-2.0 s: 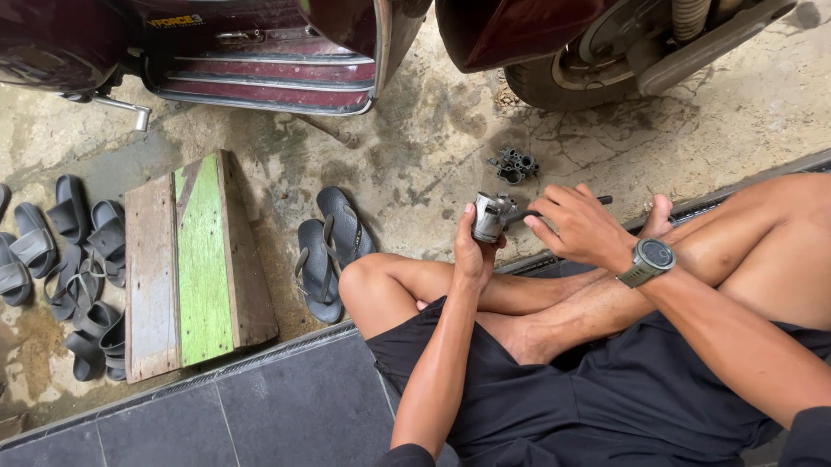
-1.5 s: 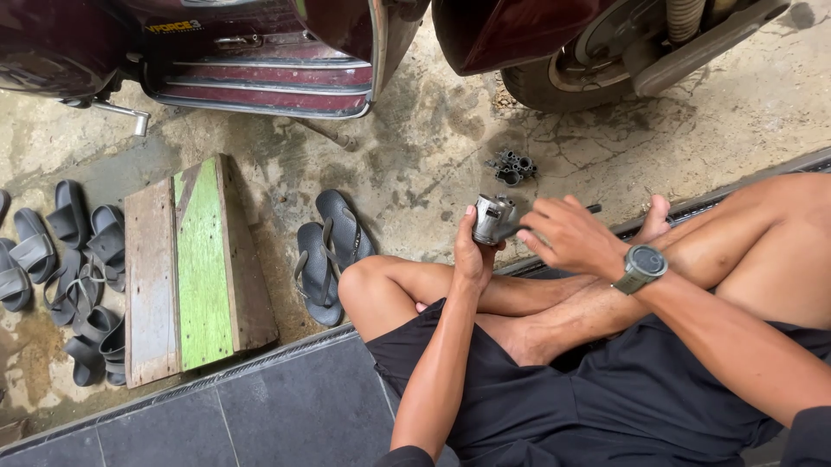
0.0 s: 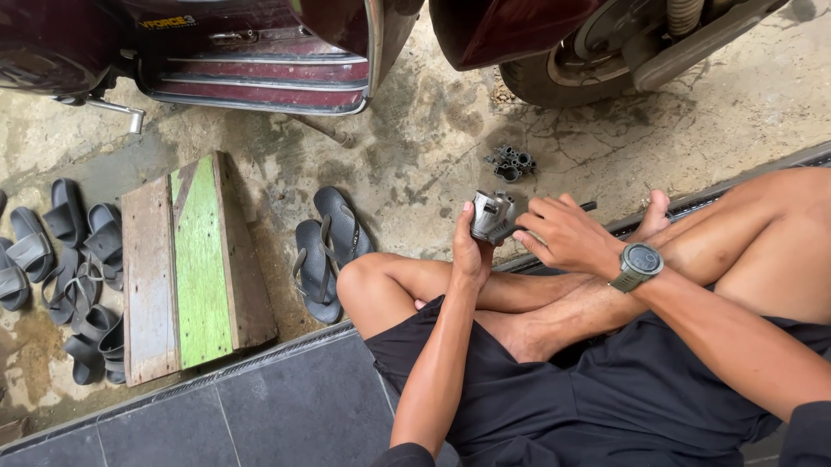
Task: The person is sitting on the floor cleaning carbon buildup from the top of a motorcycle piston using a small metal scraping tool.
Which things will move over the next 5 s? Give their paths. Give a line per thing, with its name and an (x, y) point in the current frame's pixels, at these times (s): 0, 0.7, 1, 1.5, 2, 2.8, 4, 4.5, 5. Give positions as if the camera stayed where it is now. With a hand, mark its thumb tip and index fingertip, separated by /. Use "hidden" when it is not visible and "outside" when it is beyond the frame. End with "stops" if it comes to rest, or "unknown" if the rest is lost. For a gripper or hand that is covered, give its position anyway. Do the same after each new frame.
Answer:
thin black scraping brush: (543, 218) (541, 219) (546, 215) (545, 212) (571, 180) (561, 197) (592, 165) (570, 178) (560, 197)
left hand: (463, 200)/(488, 209) (463, 198)/(490, 207) (464, 198)/(489, 207) (460, 198)/(486, 206) (467, 207)/(485, 207) (494, 217)/(490, 202) (475, 208)/(489, 200) (460, 208)/(481, 209) (466, 207)/(482, 199)
right hand: (516, 237)/(524, 226) (514, 238)/(524, 228) (519, 228)/(525, 222) (519, 224)/(526, 219) (547, 186)/(548, 177) (529, 209)/(534, 204) (561, 172)/(566, 167) (555, 186)/(553, 178) (543, 205)/(541, 201)

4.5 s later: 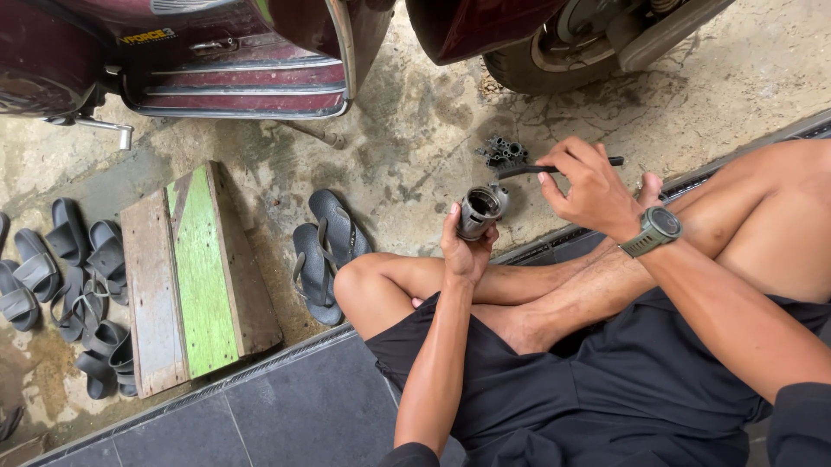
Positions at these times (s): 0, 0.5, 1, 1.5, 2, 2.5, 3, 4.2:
thin black scraping brush: (558, 166) (549, 186) (551, 190) (546, 196) (546, 196) (546, 191) (547, 192) (544, 199)
right hand: (543, 175)/(541, 167) (532, 195)/(530, 192) (533, 199)/(531, 196) (529, 207)/(531, 207) (529, 201)/(527, 205) (528, 198)/(528, 200) (526, 199)/(529, 200) (526, 207)/(528, 209)

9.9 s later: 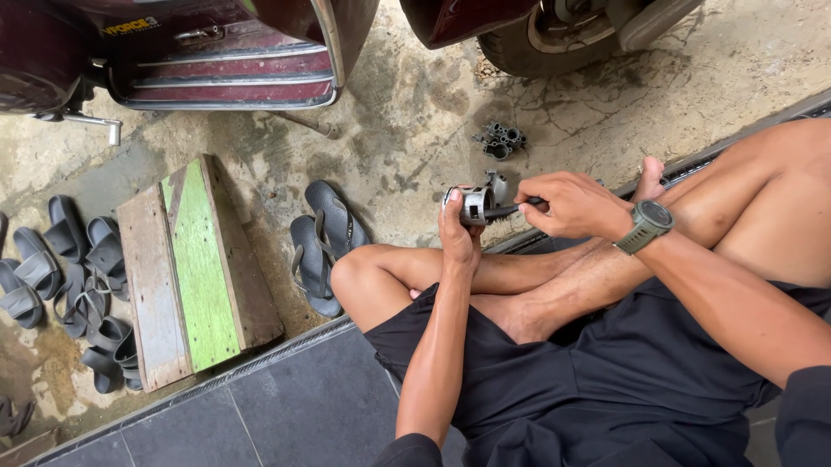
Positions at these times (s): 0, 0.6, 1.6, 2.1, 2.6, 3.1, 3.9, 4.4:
thin black scraping brush: (540, 200) (548, 186) (549, 180) stops
right hand: (529, 209)/(536, 212) (526, 192)/(529, 195) stops

